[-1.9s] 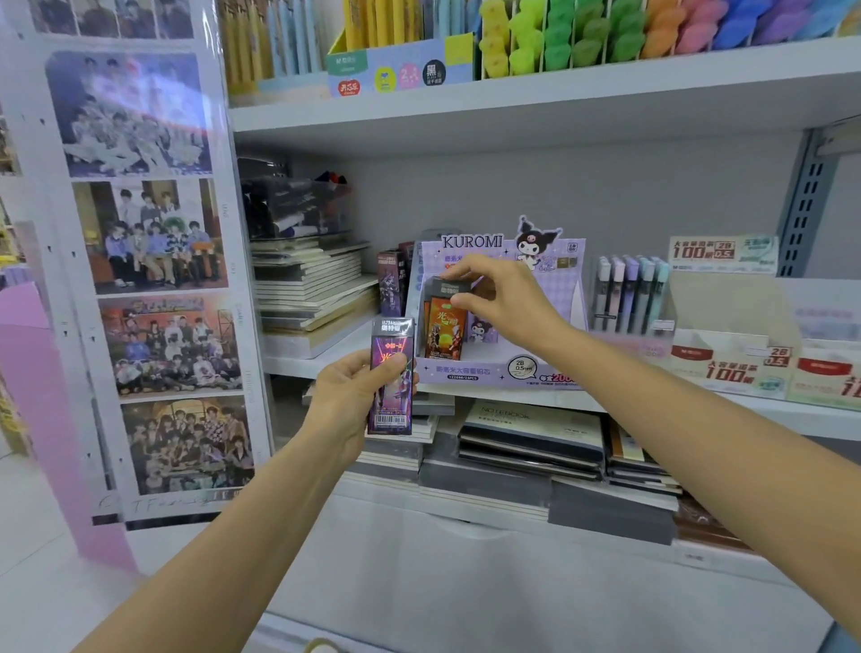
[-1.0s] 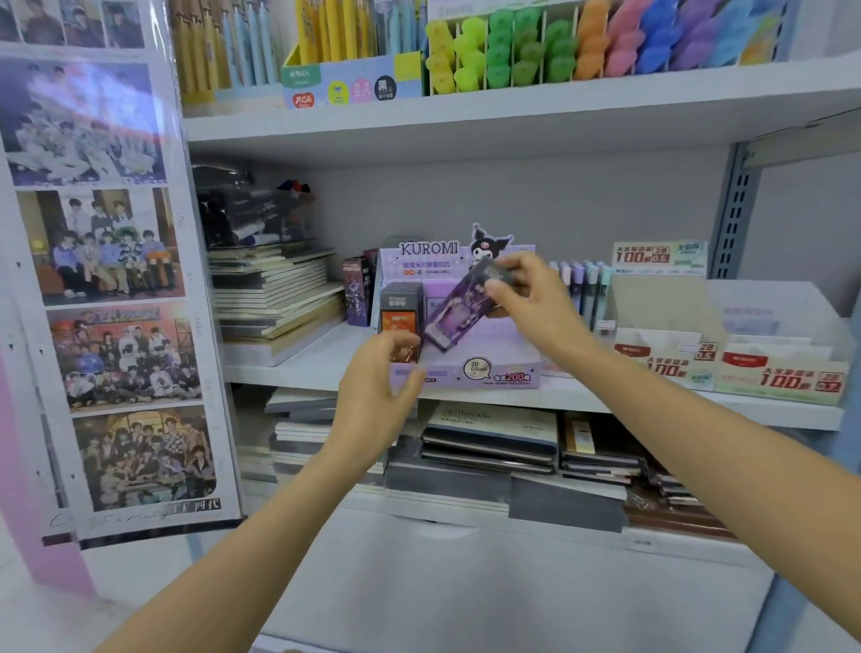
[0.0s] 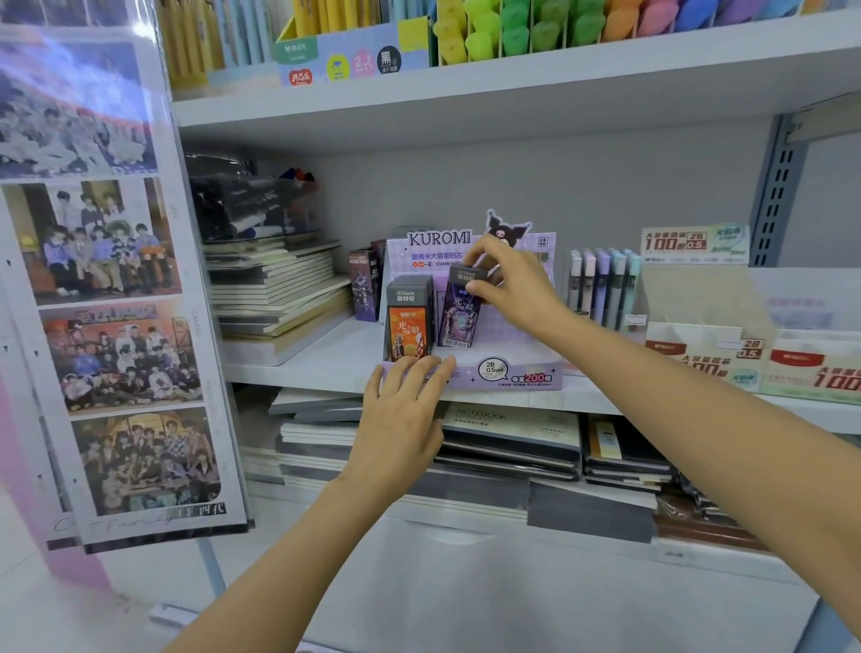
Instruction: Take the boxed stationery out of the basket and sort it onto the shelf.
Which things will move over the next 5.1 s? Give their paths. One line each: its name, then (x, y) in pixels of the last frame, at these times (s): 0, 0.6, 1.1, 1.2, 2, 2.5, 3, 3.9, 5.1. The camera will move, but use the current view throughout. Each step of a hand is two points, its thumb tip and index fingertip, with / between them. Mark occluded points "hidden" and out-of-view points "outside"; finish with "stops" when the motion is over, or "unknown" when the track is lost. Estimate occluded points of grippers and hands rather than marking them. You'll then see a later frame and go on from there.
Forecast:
pink-purple holographic lead box: hidden hidden hidden hidden hidden outside outside outside (543, 425)
dark holographic lead box: hidden hidden hidden hidden hidden hidden outside (479, 652) (465, 470)
black-brown illustrated lead box: hidden hidden outside outside outside outside outside (455, 634) (438, 460)
violet illustrated lead box with grey back: hidden hidden hidden hidden outside outside outside (437, 628) (417, 459)
left hand: (441, 410)/(448, 350) (443, 414)/(447, 354) outside outside outside outside outside (495, 641)/(494, 643) (482, 472)/(478, 466)
right hand: (469, 284)/(466, 265) (467, 302)/(461, 265) (539, 649)/outside outside outside outside outside (536, 642)/(520, 618) (573, 399)/(561, 395)

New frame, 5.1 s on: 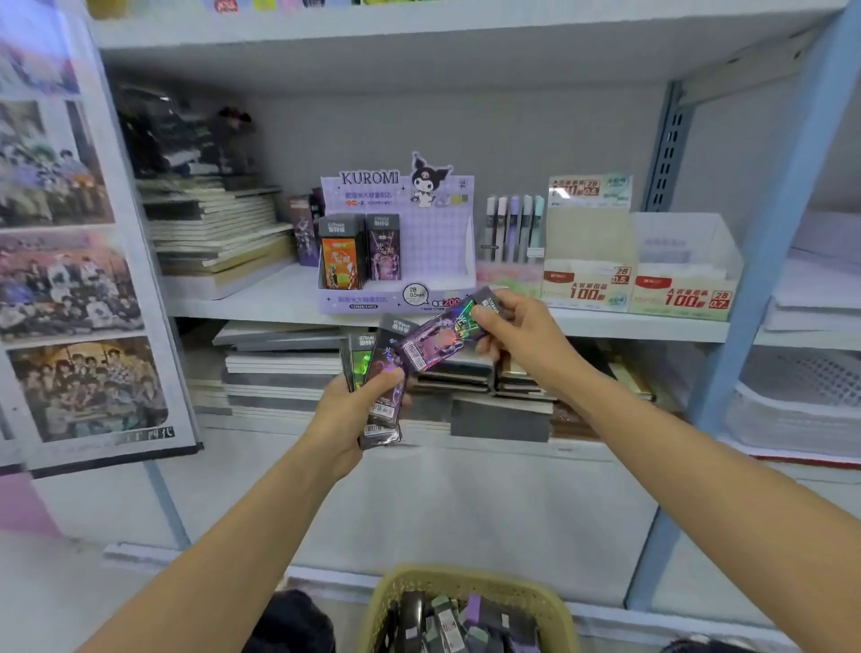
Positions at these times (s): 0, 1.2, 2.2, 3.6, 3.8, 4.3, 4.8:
pink-purple holographic lead box: (449, 331) (383, 246) (372, 238) hidden hidden hidden hidden
dark holographic lead box: (387, 373) (324, 267) (403, 215) (381, 250) (377, 249) hidden hidden
black-brown illustrated lead box: (362, 361) (295, 253) (324, 276) (337, 285) (343, 281) (397, 208) (387, 245)
violet illustrated lead box with grey back: (346, 364) (280, 261) (288, 258) (305, 263) (313, 260) (311, 281) (311, 275)
left hand: (401, 373)/(399, 370) (336, 267)/(342, 268) (326, 258)/(338, 258) (348, 276)/(350, 262) (357, 274)/(360, 264) (321, 261)/(332, 265) (321, 269)/(328, 264)
right hand: (475, 310)/(467, 308) (394, 222)/(384, 209) (424, 184)/(421, 176) (385, 221)/(379, 208) (373, 209)/(372, 201) (430, 177)/(429, 178) (396, 214)/(392, 208)

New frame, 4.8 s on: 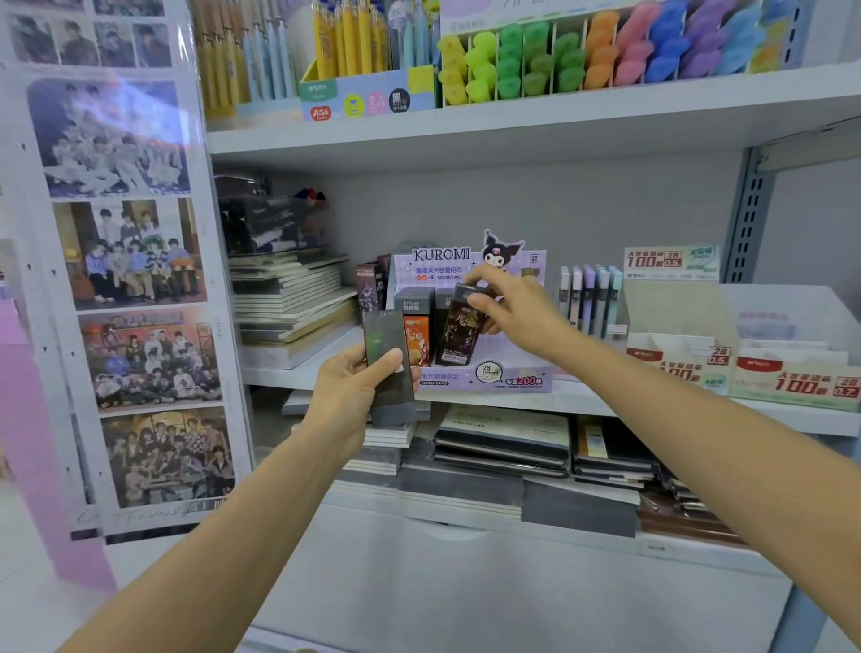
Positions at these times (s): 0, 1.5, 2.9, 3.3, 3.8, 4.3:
violet illustrated lead box with grey back: (389, 358) (430, 373) (495, 295) (463, 328) (445, 333) (439, 318)
left hand: (399, 353)/(404, 347) (450, 359)/(451, 354) (440, 422)/(440, 363) (431, 419)/(430, 363) (434, 419)/(431, 357) outside/(452, 649)
right hand: (472, 294)/(467, 287) (449, 314)/(438, 302) (532, 274)/(538, 264) (484, 305)/(488, 295) (459, 318)/(453, 291) (512, 649)/(508, 644)

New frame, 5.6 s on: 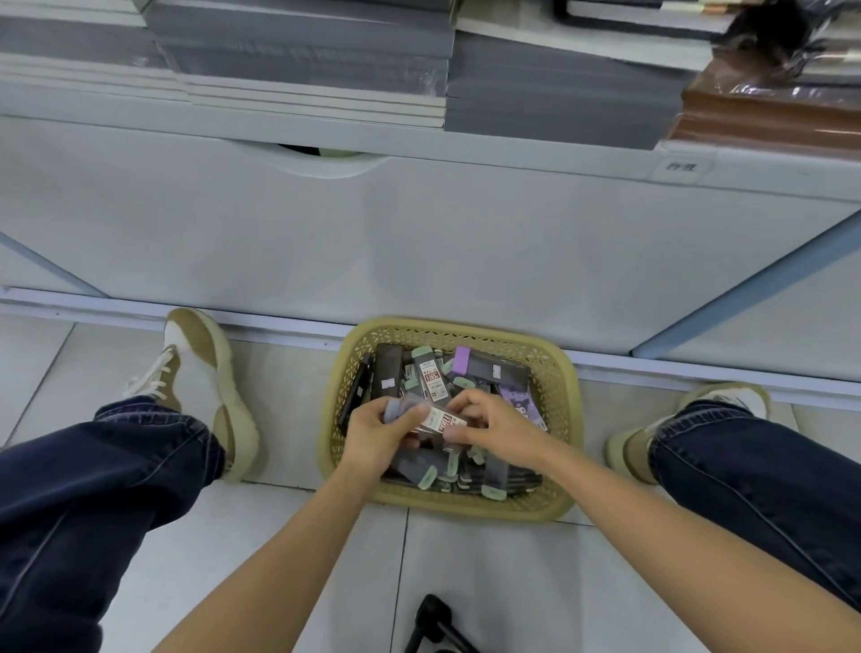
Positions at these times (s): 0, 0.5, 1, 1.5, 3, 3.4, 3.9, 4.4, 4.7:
grey-capped lead case: (424, 416) (399, 419) (410, 409) (432, 408) (349, 402) (370, 385) (431, 297) hidden hidden
green-capped lead case: hidden (465, 391) (455, 425) (442, 437) (360, 402) (382, 387) (449, 300) outside hidden
pair of green-capped lead cases: (430, 376) (430, 376) (430, 376) (430, 376) (429, 382) (434, 378) (496, 313) outside hidden
left hand: (425, 410)/(421, 417) (396, 389)/(420, 393) (446, 423)/(444, 422) (466, 410)/(475, 430) (395, 403)/(395, 408) (413, 387)/(419, 384) (511, 316)/(508, 316) unknown
right hand: (441, 432)/(444, 415) (474, 394)/(462, 384) (471, 396)/(465, 386) (449, 399)/(447, 398) (421, 401)/(443, 395) (439, 400)/(438, 398) (502, 273)/(493, 266) unknown

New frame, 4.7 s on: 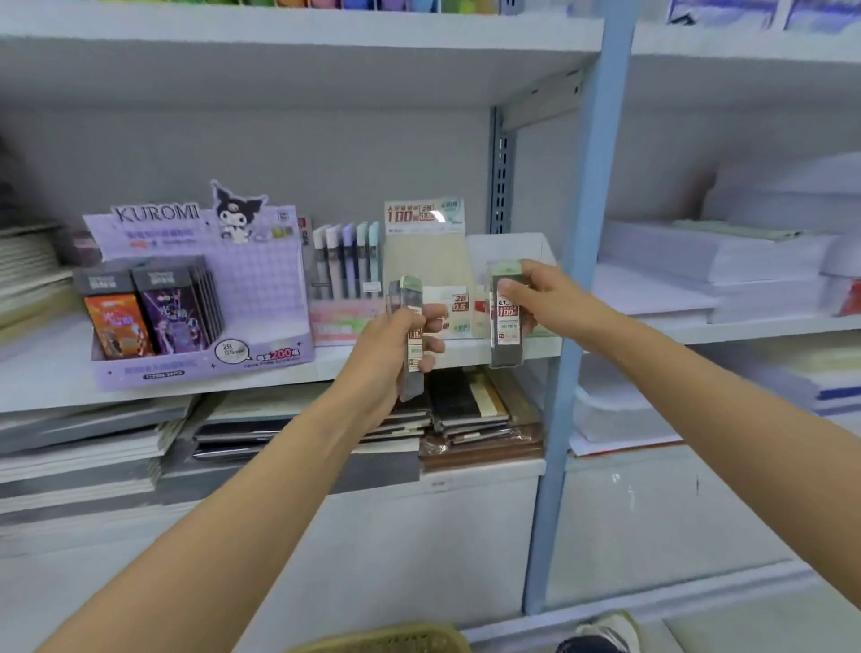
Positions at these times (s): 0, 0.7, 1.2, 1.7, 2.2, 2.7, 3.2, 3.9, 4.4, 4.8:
grey-capped lead case: (396, 299) (400, 269) (360, 268) (339, 267) (343, 279) (366, 301) (393, 301) (467, 244) (466, 262) (455, 265)
green-capped lead case: (412, 339) (410, 269) (372, 267) (361, 287) (366, 294) (395, 284) (408, 259) (475, 241) (471, 262) (459, 264)
pair of green-capped lead cases: (506, 315) (496, 296) (471, 267) (448, 230) (439, 262) hidden hidden (438, 260) stops
left hand: (416, 320)/(445, 316) (411, 277)/(422, 286) (373, 273)/(387, 276) (363, 256)/(380, 256) (373, 266)/(395, 277) (365, 261)/(404, 271) (390, 275)/(391, 260) (433, 329)/(446, 271) (432, 332)/(445, 275) (406, 344)/(419, 308)
right hand: (499, 280)/(491, 285) (491, 262)/(483, 271) (474, 234)/(464, 241) (451, 210)/(450, 208) (444, 246)/(444, 233) (403, 248)/(395, 237) (400, 260)/(389, 257) (484, 211)/(481, 212) (466, 248)/(459, 232) (450, 249)/(448, 238)

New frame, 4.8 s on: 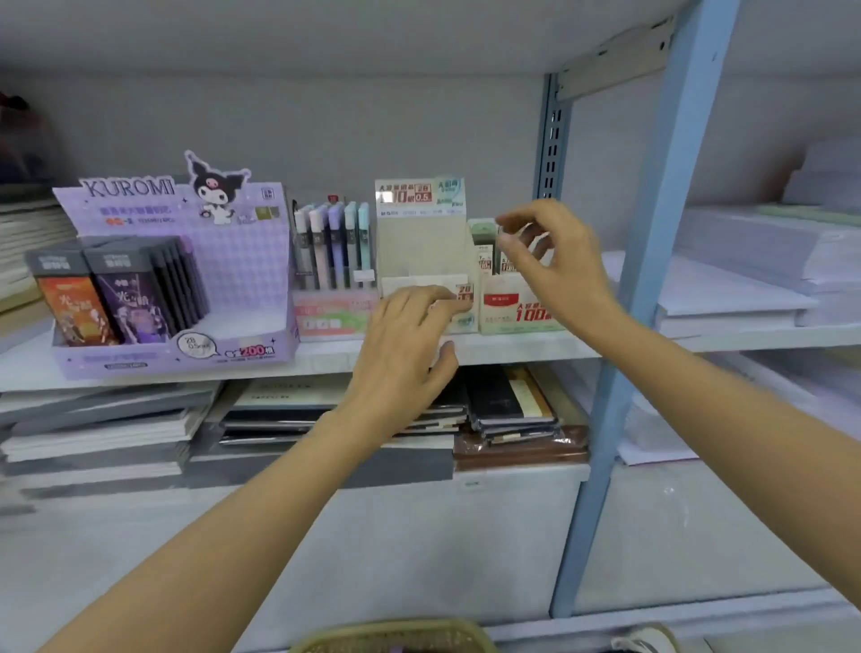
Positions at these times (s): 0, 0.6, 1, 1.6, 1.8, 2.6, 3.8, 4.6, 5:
small bunch of green-capped lead cases: hidden hidden outside outside outside outside outside (255, 631) (119, 438)
lilac Kuromi lead box: hidden outside outside outside outside outside outside (281, 572) (159, 392)
lilac Kuromi lead box: hidden hidden outside outside outside outside (419, 652) (288, 650) (159, 450)
lilac Kuromi lead box: hidden hidden outside outside outside outside outside (340, 586) (228, 425)
left hand: (447, 342)/(463, 301) outside outside outside outside outside outside (320, 603)/(309, 596) (209, 428)/(196, 422)
right hand: (501, 235)/(499, 222) outside outside outside outside outside outside (353, 540)/(339, 539) (282, 371)/(278, 317)

